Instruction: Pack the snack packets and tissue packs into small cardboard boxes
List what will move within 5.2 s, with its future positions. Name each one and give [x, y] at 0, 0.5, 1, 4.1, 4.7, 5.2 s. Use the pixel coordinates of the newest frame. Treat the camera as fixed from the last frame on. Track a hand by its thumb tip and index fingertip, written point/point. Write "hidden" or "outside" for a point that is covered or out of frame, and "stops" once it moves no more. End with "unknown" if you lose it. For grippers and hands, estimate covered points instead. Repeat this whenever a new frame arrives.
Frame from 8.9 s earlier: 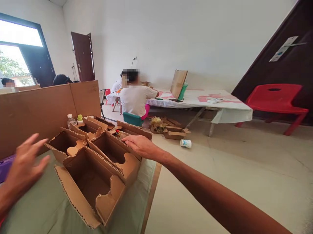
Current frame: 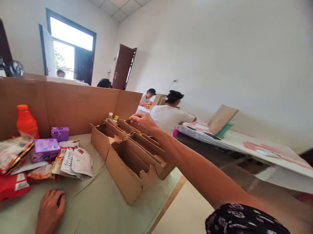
large colourful clear snack bag: [15, 153] [15, 153] [15, 153] [15, 153] [15, 153] [12, 162]
right hand: [131, 118]/[129, 121] [132, 132]/[132, 129] [141, 129]/[136, 126] [51, 162]/[51, 159] [21, 163]/[18, 173] [23, 167]/[22, 171]

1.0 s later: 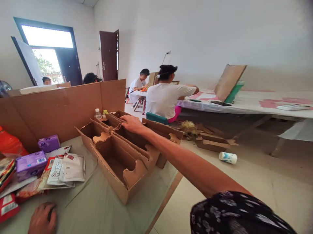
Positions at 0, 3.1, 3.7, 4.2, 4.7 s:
large colourful clear snack bag: [5, 173] [5, 173] [5, 173] outside [23, 166]
right hand: [123, 124]/[119, 121] [32, 183]/[35, 178] [2, 191]/[3, 201] [9, 192]/[9, 197] [31, 178]/[41, 182]

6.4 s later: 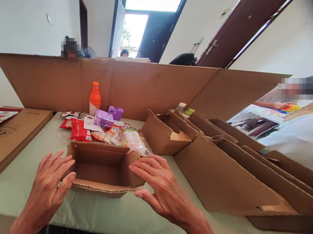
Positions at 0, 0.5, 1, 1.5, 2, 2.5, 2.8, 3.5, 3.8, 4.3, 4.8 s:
large colourful clear snack bag: [134, 141] [134, 141] [134, 141] [136, 139] [126, 146] [103, 175] [104, 175] [100, 169] [104, 169] [112, 164] [112, 164]
small cardboard box: [100, 169] [100, 169] [100, 169] [100, 169] [103, 181] [108, 181] [109, 179] [112, 176] [112, 177] [117, 171] [116, 170]
left hand: [72, 175]/[79, 163] [76, 181]/[80, 165] [74, 182]/[80, 167] [79, 180]/[84, 167] [80, 178]/[75, 158] [85, 180]/[74, 156] [88, 181]/[84, 159] [84, 185]/[80, 165] [91, 185]/[86, 161] [93, 183]/[94, 164] [94, 191]/[92, 164]
right hand: [131, 191]/[124, 171] [158, 151]/[152, 150] [140, 140]/[140, 143] [142, 144]/[145, 144] [144, 150]/[143, 151] [121, 169]/[113, 169] [123, 165]/[119, 166] [114, 173]/[106, 172] [123, 165]/[114, 162] [132, 159]/[124, 145] [148, 153]/[141, 148]

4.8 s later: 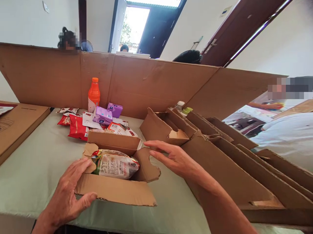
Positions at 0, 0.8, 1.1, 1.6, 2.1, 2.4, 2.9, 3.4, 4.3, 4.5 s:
left hand: [93, 190]/[91, 162] [88, 177]/[91, 160] [89, 169]/[83, 150] [89, 167]/[79, 149] [88, 165]/[87, 151] [88, 167]/[88, 153] [88, 166]/[92, 152] [88, 162]/[91, 155] stops
right hand: [148, 151]/[140, 146] [128, 161]/[123, 159] [138, 154]/[128, 155] [139, 147]/[134, 142] [134, 149]/[129, 141] [133, 163]/[125, 161] [133, 164]/[126, 164] [135, 163]/[127, 156] [135, 162]/[129, 161] [136, 162]/[130, 161]

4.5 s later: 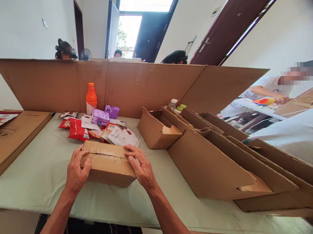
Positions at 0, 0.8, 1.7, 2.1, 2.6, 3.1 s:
small cardboard box: [108, 163] [108, 162] [111, 161] [114, 171] [115, 175] [97, 176]
left hand: [87, 157]/[88, 152] [88, 157]/[89, 152] [87, 149]/[90, 143] [89, 165]/[90, 152] [89, 196]/[89, 162] [69, 200]/[71, 166]
right hand: [130, 156]/[125, 157] [129, 157]/[122, 151] [135, 171]/[126, 156] [130, 187]/[129, 163] [134, 190]/[130, 165] unknown

